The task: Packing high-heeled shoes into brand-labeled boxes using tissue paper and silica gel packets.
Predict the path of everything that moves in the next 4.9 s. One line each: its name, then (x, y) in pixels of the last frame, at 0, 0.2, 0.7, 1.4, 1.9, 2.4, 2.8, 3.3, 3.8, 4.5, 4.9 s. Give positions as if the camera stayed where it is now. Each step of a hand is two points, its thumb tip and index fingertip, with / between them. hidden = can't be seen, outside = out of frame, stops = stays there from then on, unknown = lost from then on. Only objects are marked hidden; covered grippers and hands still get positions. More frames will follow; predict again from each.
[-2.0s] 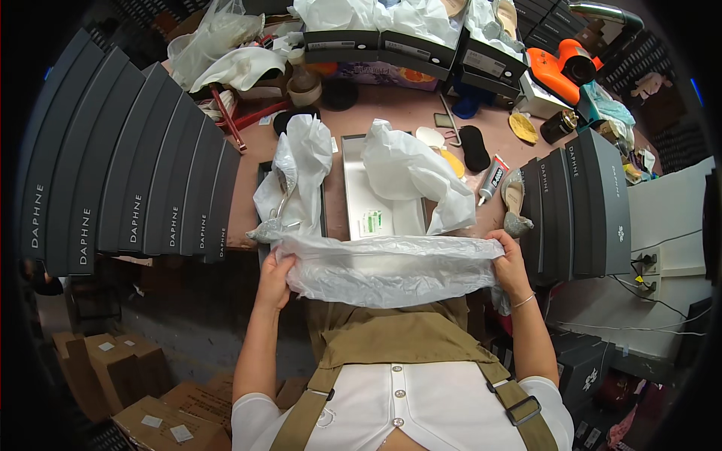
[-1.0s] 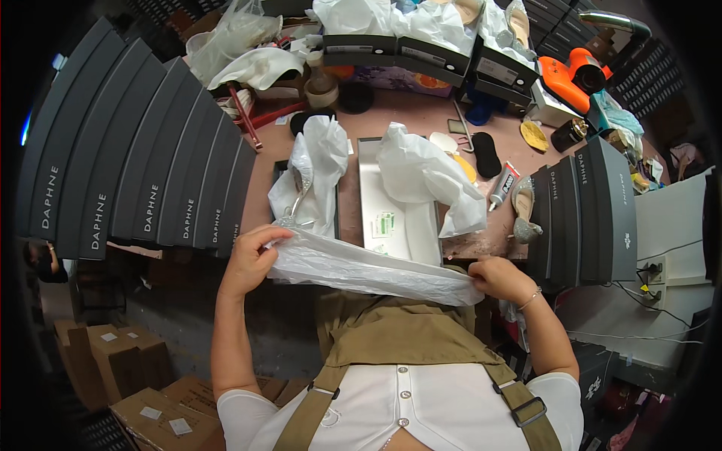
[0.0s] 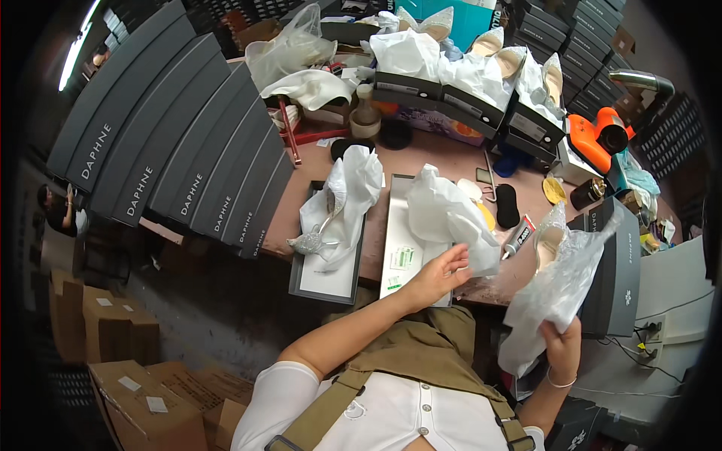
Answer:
white tissue paper sheet: (555, 288) (463, 290) (387, 235) (378, 287) (390, 292) (383, 311) (422, 295) (424, 289) (388, 260) (387, 275) (385, 260)
silver glitter high-heeled shoe: (548, 239) (454, 229) (385, 356) (396, 351) (396, 343) (370, 336) (381, 333) (380, 322) (393, 327) (391, 325) (397, 316)
left hand: (467, 265)/(469, 250) (459, 248)/(465, 245) (373, 306)/(410, 334) (381, 300)/(389, 292) (404, 333)/(411, 308) (391, 309)/(396, 286) (377, 307)/(389, 279) (386, 299)/(386, 271) (386, 290)/(376, 263) (379, 285)/(370, 252) (387, 283)/(372, 246)
right hand: (540, 323)/(541, 314) (443, 353)/(433, 339) (415, 277)/(379, 259) (427, 322)/(421, 304) (451, 311)/(444, 300) (414, 299)/(397, 279) (413, 326)/(414, 322) (444, 273)/(446, 257) (382, 294)/(384, 287) (399, 322)/(393, 298) (401, 280)/(400, 252)

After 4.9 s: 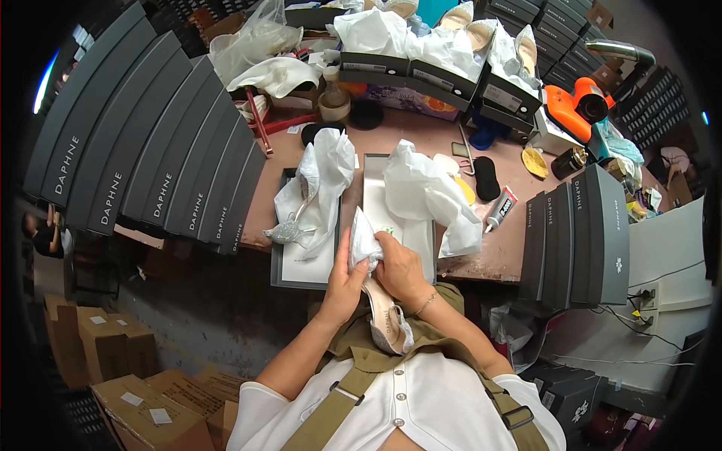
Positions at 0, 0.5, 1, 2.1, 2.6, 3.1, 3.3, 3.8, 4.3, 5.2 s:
white tissue paper sheet: (364, 242) (364, 245) (384, 249) (314, 186) (347, 232) (351, 249) (357, 252) (360, 249) (383, 224) (431, 171)
silver glitter high-heeled shoe: (380, 299) (376, 301) (387, 297) (323, 227) (362, 282) (372, 297) (373, 297) (378, 303) (357, 275) (456, 215)
white fabric shoe bag: (323, 186) (323, 186) (323, 186) (323, 186) (323, 186) (323, 186) (323, 186) (323, 186) (323, 186) (271, 153)
left hand: (368, 265)/(350, 229) (362, 272)/(354, 235) (378, 267)/(371, 228) (357, 278)/(354, 259) (341, 259)/(316, 232) (354, 265)/(333, 236) (356, 272)/(339, 239) (366, 265)/(350, 238) (338, 258)/(346, 249) (247, 132)/(233, 138)
right hand: (383, 262)/(379, 233) (388, 275)/(386, 234) (402, 276)/(399, 237) (331, 208)/(340, 184) (369, 251)/(358, 233) (366, 261)/(361, 232) (377, 263)/(369, 236) (381, 267)/(373, 233) (374, 283)/(370, 226) (496, 260)/(451, 234)

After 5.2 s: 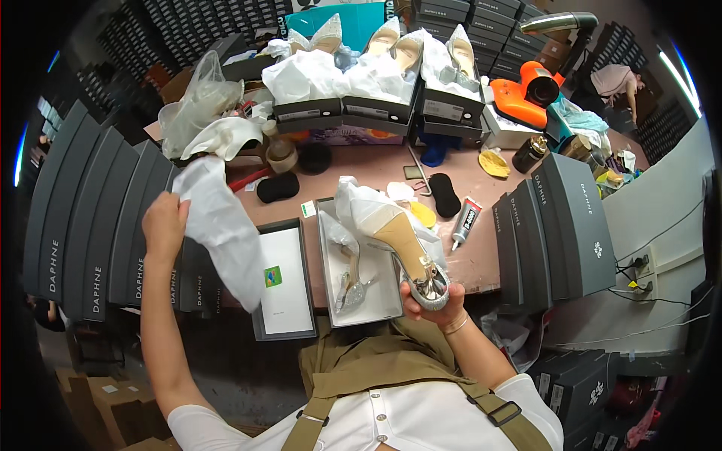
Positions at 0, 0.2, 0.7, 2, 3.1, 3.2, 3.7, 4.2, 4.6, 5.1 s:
white tissue paper sheet: (372, 211) (362, 211) (351, 269) hidden hidden hidden hidden hidden hidden hidden
silver glitter high-heeled shoe: (406, 248) (397, 251) (392, 307) (295, 268) hidden hidden hidden hidden hidden hidden
silver glitter high-heeled shoe: (347, 262) (347, 262) (347, 262) (347, 262) (343, 258) (333, 279) (363, 266) (458, 229) (450, 230) (444, 265)
white fabric shoe bag: (222, 225) (271, 195) (303, 217) (291, 260) (285, 282) (314, 286) stops
white fabric shoe bag: (359, 197) (359, 197) (359, 197) (359, 197) (359, 197) (359, 197) (359, 197) (359, 197) (378, 224) (371, 215)
left hand: (197, 208)/(187, 216) (269, 246)/(267, 237) (292, 267)/(291, 254) (313, 331)/(311, 314) (312, 303)/(316, 287) (332, 290)/(343, 278) (305, 265)/(301, 247) (295, 152)/(289, 133) (315, 176)/(318, 179) (329, 234)/(329, 231)
right hand: (456, 283)/(407, 267) (444, 283)/(396, 268) (460, 354)/(407, 324) (298, 309)/(286, 295) (358, 271)/(357, 241) (350, 273)/(339, 253) (406, 311)/(391, 282) (508, 262)/(478, 251) (502, 260)/(470, 248) (510, 294)/(468, 281)

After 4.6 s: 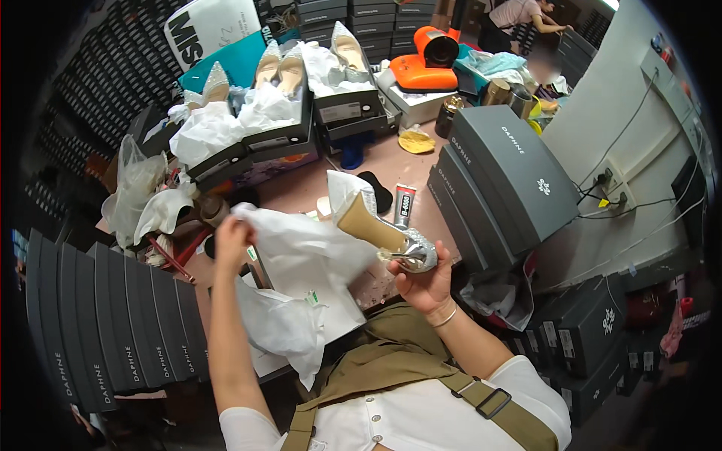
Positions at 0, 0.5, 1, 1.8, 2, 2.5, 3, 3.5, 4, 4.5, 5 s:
silver glitter high-heeled shoe: (375, 229) (378, 265) (358, 272) (379, 287) (326, 311) (390, 272) (382, 261) (372, 253) hidden hidden hidden
white fabric shoe bag: (282, 321) (282, 321) (282, 321) (282, 321) (282, 321) (282, 321) (282, 321) (282, 321) (282, 321) (254, 340) (226, 303)
white fabric shoe bag: (307, 248) (292, 243) (324, 238) (223, 158) (234, 212) (328, 249) (345, 246) (355, 262) (359, 248) stops
left hand: (245, 221)/(248, 223) (271, 271)/(271, 267) (308, 279)/(302, 264) (180, 170)/(176, 172) (223, 223)/(214, 221) (316, 280)/(314, 273) (352, 295)/(348, 287) (408, 337)/(407, 328) (354, 351)/(345, 337) (244, 344)/(264, 334) (237, 338)/(219, 307)
right hand: (441, 239)/(402, 239) (455, 272)/(411, 272) (412, 278)/(385, 272) (461, 309)/(422, 300) (418, 316)/(373, 312) (449, 265)/(419, 271) (417, 262)/(394, 258) (404, 284)/(390, 280) (380, 290)/(372, 283) (244, 348)/(240, 344) (261, 327)/(250, 327)

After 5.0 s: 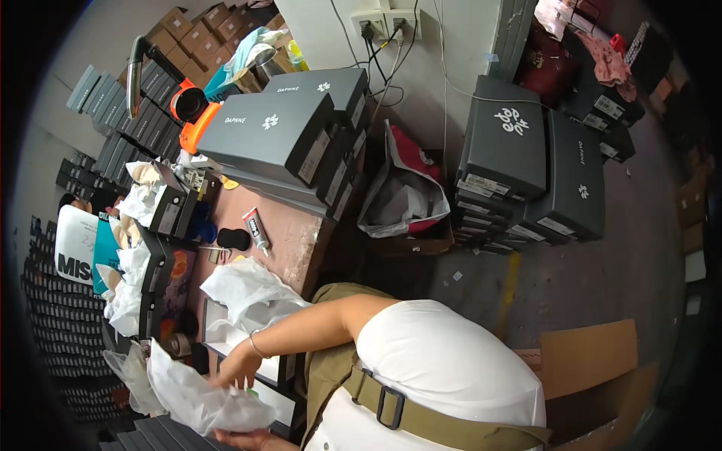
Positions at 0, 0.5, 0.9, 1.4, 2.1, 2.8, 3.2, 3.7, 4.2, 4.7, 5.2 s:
white fabric shoe bag: (203, 397) (233, 281) (250, 375) (251, 353) (255, 348) (226, 370) (226, 370) (226, 370) (269, 344) hidden hidden
white fabric shoe bag: (250, 293) (250, 293) (250, 293) (250, 293) (239, 292) (225, 345) (253, 356) (232, 313) (209, 291) (253, 351) (230, 388)
gray DAPHNE shoebox lid: (269, 404) (269, 404) (269, 404) (269, 404) (269, 404) (269, 404) (269, 404) (269, 404) (269, 404) (269, 404) (201, 391)
gray shoebox base: (246, 344) (246, 344) (246, 344) (246, 344) (246, 344) (246, 344) (246, 344) (246, 344) (246, 344) (246, 344) (243, 359)
left hand: (227, 413)/(215, 404) (257, 376)/(242, 365) (246, 321)/(244, 316) (253, 338)/(255, 330) (248, 341)/(240, 327) (256, 347)/(258, 330) (250, 379)/(221, 366) (251, 326)/(219, 327) (256, 322)/(253, 324) (253, 353)/(243, 348) (224, 405)/(229, 397)
right hand: (219, 395)/(231, 401) (256, 255)/(251, 264) (271, 366)/(296, 349) (272, 357)/(263, 347) (255, 303)/(227, 304) (245, 371)/(225, 379) (228, 291)/(235, 301) (239, 278)/(236, 288) (220, 284)/(216, 273) (259, 333)/(249, 329) (233, 326)/(214, 313)

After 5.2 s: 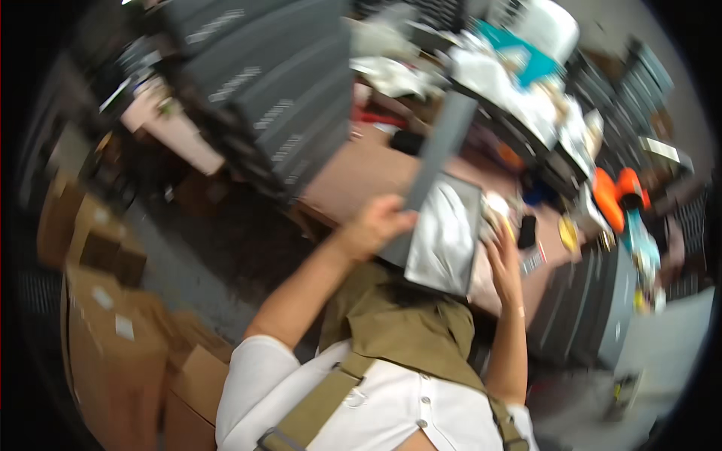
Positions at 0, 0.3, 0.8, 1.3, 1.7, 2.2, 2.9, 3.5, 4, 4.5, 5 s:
gray DAPHNE shoebox lid: (429, 175) (471, 232) (463, 227) (405, 184) (353, 187) (359, 186) (357, 188) (357, 188) (357, 188) (357, 188) hidden
gray shoebox base: (444, 235) (441, 226) (450, 242) (399, 213) (354, 203) (360, 201) (360, 203) (360, 203) (360, 203) (360, 203) hidden
gray DAPHNE shoebox lid: (231, 17) (231, 17) (231, 17) (231, 17) (231, 17) outside (451, 211) (448, 237) (472, 240) (448, 188) (365, 165)
gray shoebox base: (235, 39) (235, 39) (235, 39) (235, 39) (235, 39) (213, 17) (435, 229) (427, 252) (465, 256) (448, 258) (447, 238)
left hand: (419, 214)/(422, 220) (451, 250)/(431, 226) (439, 239)/(428, 234) (314, 225)/(336, 214) (332, 224)/(316, 230) (333, 220)/(320, 227) (407, 212)/(427, 212) (411, 244)/(424, 244) (438, 213)/(450, 225) (446, 199)/(449, 194) (419, 222)/(431, 196)
right hand: (488, 244)/(500, 220) (493, 251)/(485, 253) (484, 244)/(474, 246) (433, 210)/(421, 205) (292, 81)/(261, 38) (241, 38)/(195, 22) (478, 303)/(485, 286) (463, 294)/(475, 266) (490, 265)/(482, 263) (498, 244)/(491, 236) (469, 237)/(476, 221)

